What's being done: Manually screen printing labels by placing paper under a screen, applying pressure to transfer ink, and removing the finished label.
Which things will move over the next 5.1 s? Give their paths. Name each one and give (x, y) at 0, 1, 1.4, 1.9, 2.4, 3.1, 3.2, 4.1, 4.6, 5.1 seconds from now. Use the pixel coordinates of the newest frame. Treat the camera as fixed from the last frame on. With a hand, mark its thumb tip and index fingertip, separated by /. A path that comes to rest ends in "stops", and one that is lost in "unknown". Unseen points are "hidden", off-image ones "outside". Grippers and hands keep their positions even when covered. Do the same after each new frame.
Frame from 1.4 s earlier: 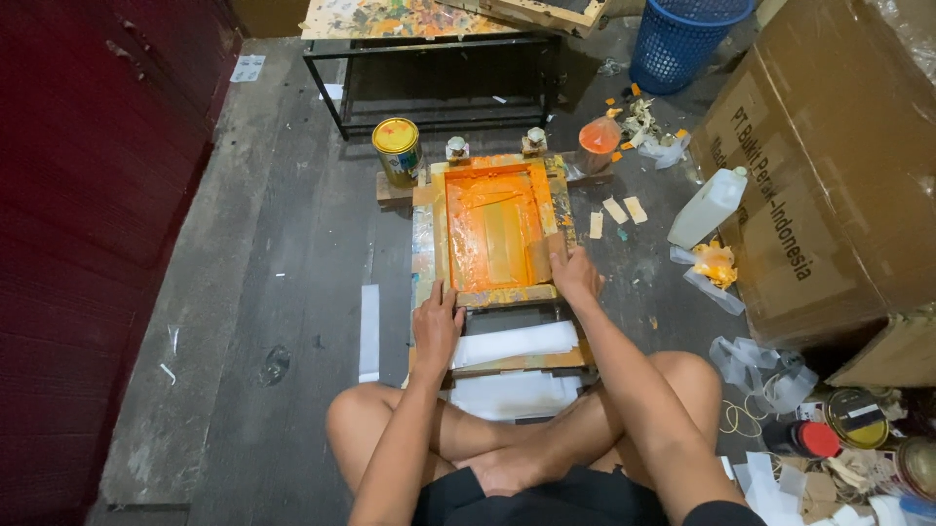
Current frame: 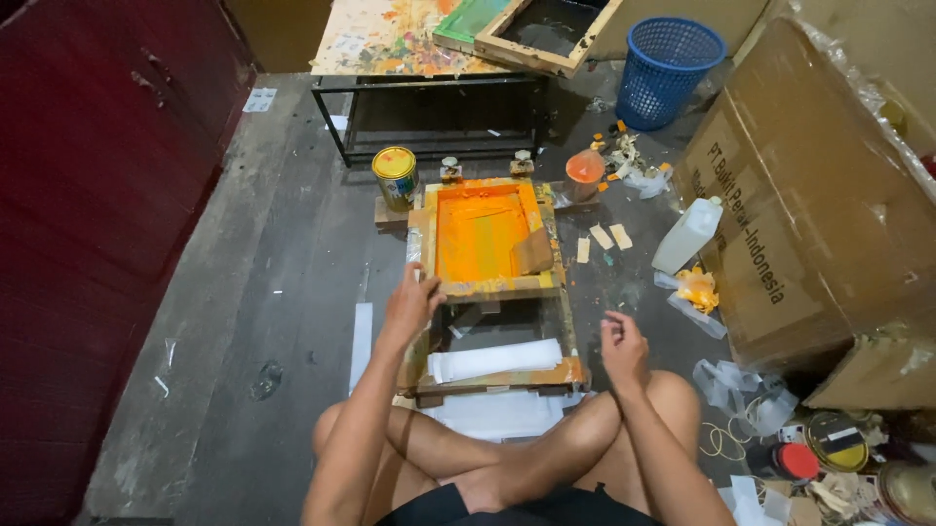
wooden screen frame with orange ink: (488, 238) (486, 195) (489, 196) (487, 201) (485, 218) (479, 244) (479, 240) (471, 237) stops
translucent white label strip: (490, 307) (484, 252) (486, 255) (484, 260) (472, 326) (467, 416) (456, 411) (335, 323) (348, 328) (354, 334)
left hand: (445, 297)/(439, 283) (433, 217)/(429, 207) (436, 218)/(431, 210) (434, 224)/(430, 214) (438, 258)/(432, 247) (436, 313)/(435, 299) (434, 309)/(432, 296) (332, 356)/(334, 354) (348, 366)/(332, 361) (353, 371)/(334, 366)
right hand: (606, 324)/(609, 315) (492, 295)/(485, 281) (493, 292)/(491, 288) (493, 300)/(493, 297) (495, 352)/(484, 334) (501, 424)/(488, 398) (490, 417)/(477, 393) (340, 286)/(347, 281) (348, 285)/(351, 285) (360, 292)/(367, 288)

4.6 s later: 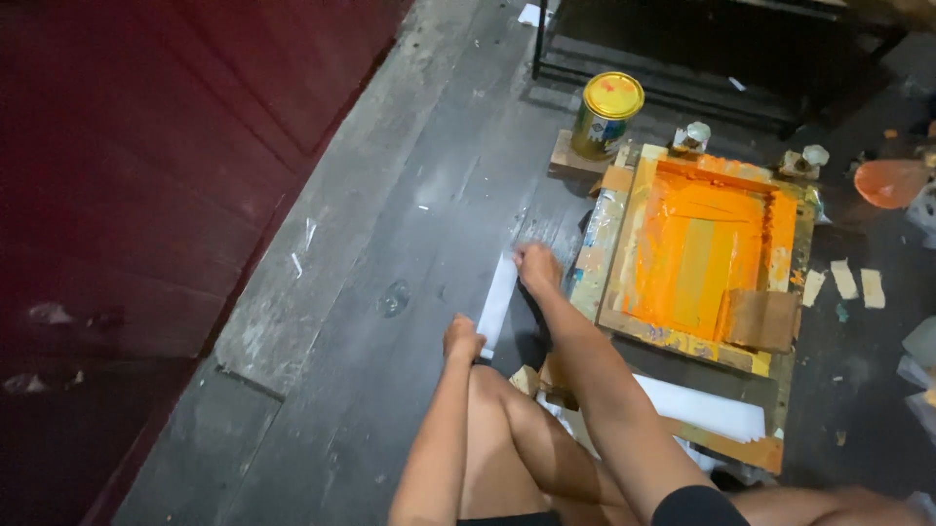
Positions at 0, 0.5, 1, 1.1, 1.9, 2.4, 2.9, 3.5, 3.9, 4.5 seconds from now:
wooden screen frame with orange ink: (705, 259) (705, 259) (705, 259) (705, 259) (705, 259) (705, 259) (705, 259) (705, 259) (715, 275) (756, 240)
translucent white label strip: (497, 302) (500, 304) (507, 309) (510, 312) (581, 403) stops
translucent white label strip: hidden hidden hidden hidden (673, 421) (673, 421) (673, 425) (802, 461) (817, 522) (740, 481)
left hand: (481, 338)/(465, 324) (482, 344)/(463, 328) (491, 335)/(473, 326) (496, 327)/(486, 320) (624, 424)/(625, 396) (618, 423)/(624, 391) (619, 421)/(627, 373) (645, 377)/(647, 352) (635, 353)/(641, 332) (685, 286)/(681, 265)
right hand: (516, 257)/(517, 257) (520, 264)/(528, 261) (501, 271)/(502, 260) (517, 290)/(515, 277) (673, 428)/(674, 404) (663, 412)/(672, 407) (698, 423)/(703, 423) (813, 460)/(818, 455) outside/(836, 504) (743, 489)/(745, 441)

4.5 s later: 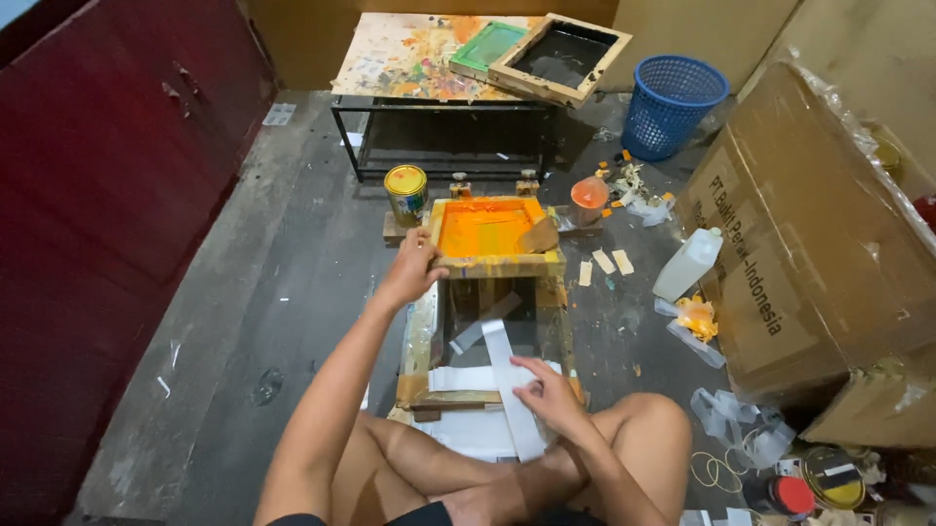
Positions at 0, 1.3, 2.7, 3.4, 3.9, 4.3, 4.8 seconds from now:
wooden screen frame with orange ink: (493, 235) (491, 222) (489, 248) (485, 272) (485, 271) (488, 269) (481, 261)
wooden squeegee: (540, 235) (540, 235) (540, 235) (540, 235) (514, 278) (477, 287) (475, 215)
translucent white label strip: (512, 387) (488, 295) (484, 314) hidden hidden hidden hidden
left hand: (443, 272)/(437, 260) (442, 249)/(435, 236) (447, 300)/(441, 283) (448, 346)/(445, 330) (453, 338)/(445, 325) (483, 328)/(491, 290) (477, 269)/(480, 259)
right hand: (519, 394)/(510, 360) (494, 323)/(485, 305) (523, 367)/(527, 352) (541, 330)/(555, 311) (523, 307)/(545, 297) (499, 320)/(497, 312) (493, 271)/(485, 262)

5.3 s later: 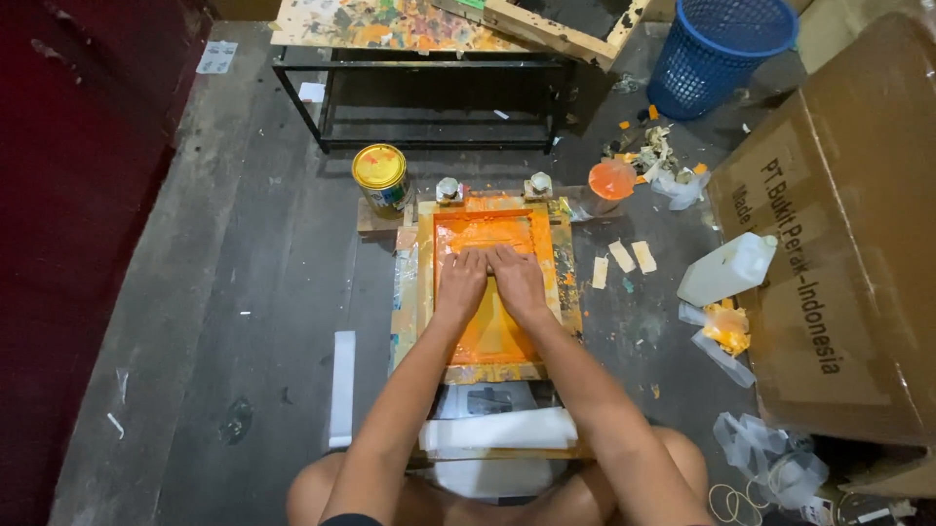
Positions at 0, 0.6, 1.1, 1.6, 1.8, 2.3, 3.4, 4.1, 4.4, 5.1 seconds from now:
wooden squeegee: (486, 254) (498, 404) outside outside outside outside outside outside (515, 370) (492, 300)
left hand: (479, 261)/(481, 261) (479, 314)/(483, 312) (487, 368)/(493, 369) (491, 371)/(496, 372) (493, 369)/(497, 371) (493, 376)/(498, 381) (490, 378)/(497, 380) (492, 344)/(500, 337) (483, 291)/(488, 278) (479, 287)/(485, 284)
right hand: (491, 261)/(489, 267) (496, 316)/(490, 321) (522, 380)/(509, 380) (522, 375)/(510, 374) (523, 372)/(510, 373) (520, 372)/(508, 371) (519, 373)/(513, 378) (519, 343)/(506, 327) (501, 294)/(496, 297) (500, 291)/(489, 285)

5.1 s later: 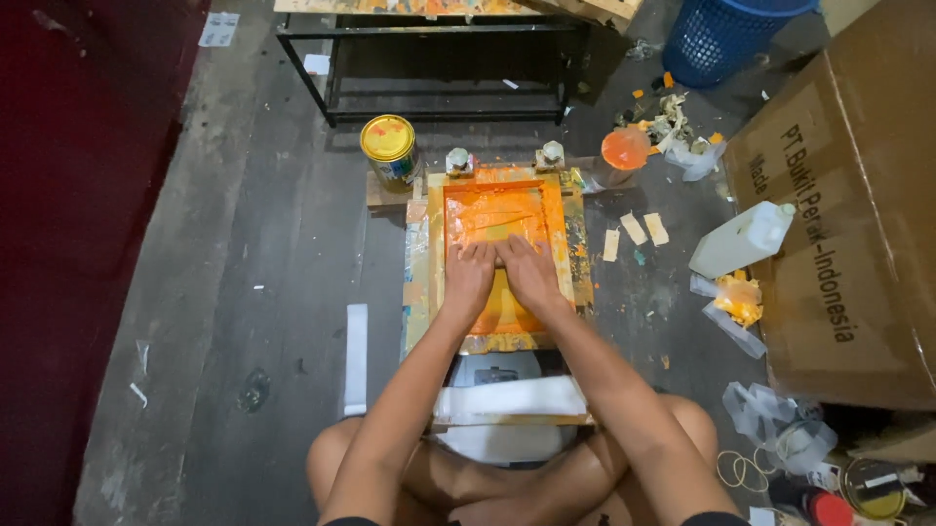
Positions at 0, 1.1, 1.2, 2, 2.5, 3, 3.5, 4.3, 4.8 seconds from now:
wooden screen frame with orange ink: (499, 262) (513, 280) (513, 280) (513, 280) (513, 280) (509, 276) (499, 266) (507, 257) (507, 257)
wooden squeegee: (499, 248) (515, 335) (513, 334) (513, 337) (513, 337) (513, 323) (502, 241) (502, 260) (512, 324)
left hand: (488, 257)/(493, 255) (496, 340)/(501, 339) (496, 341)/(502, 339) (499, 344)/(506, 344) (499, 343)/(505, 343) (498, 333)/(502, 331) (493, 256)/(496, 250) (492, 268)/(495, 269) (493, 331)/(502, 333)
right hand: (508, 261)/(497, 256) (528, 345)/(514, 346) (524, 344)/(515, 349) (530, 345)/(516, 353) (529, 343)/(521, 352) (536, 343)/(519, 335) (518, 261)/(494, 243) (520, 274)/(498, 261) (525, 335)/(506, 325)

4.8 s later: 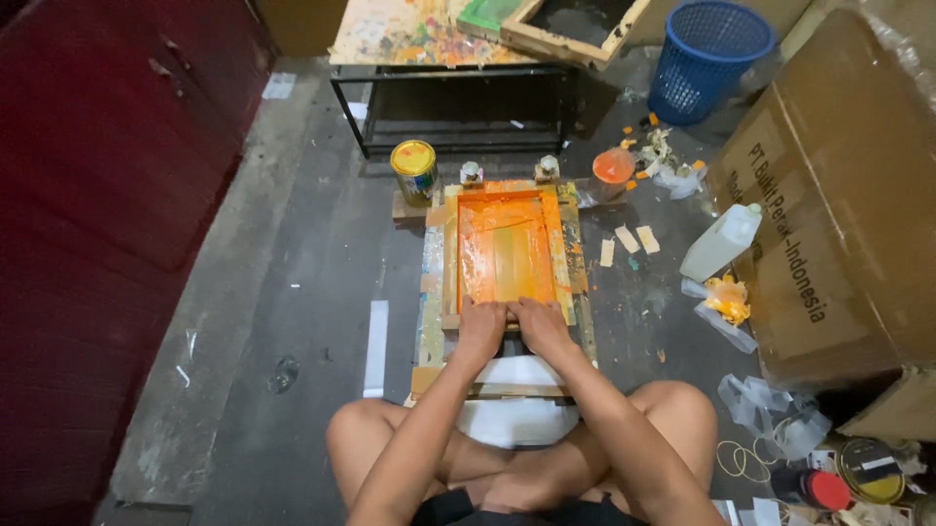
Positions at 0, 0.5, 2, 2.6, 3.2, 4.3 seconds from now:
wooden squeegee: (510, 307) (513, 315) (511, 316) (511, 306) (510, 274) (507, 280)
left hand: (494, 312)/(502, 314) (498, 324)/(502, 324) (499, 320)/(504, 324) (502, 314)/(500, 316) (502, 282)/(500, 281) (498, 287)/(503, 288)
right hand: (522, 317)/(506, 309) (529, 326)/(514, 326) (525, 322)/(518, 329) (528, 316)/(519, 318) (526, 280)/(523, 281) (518, 290)/(507, 284)

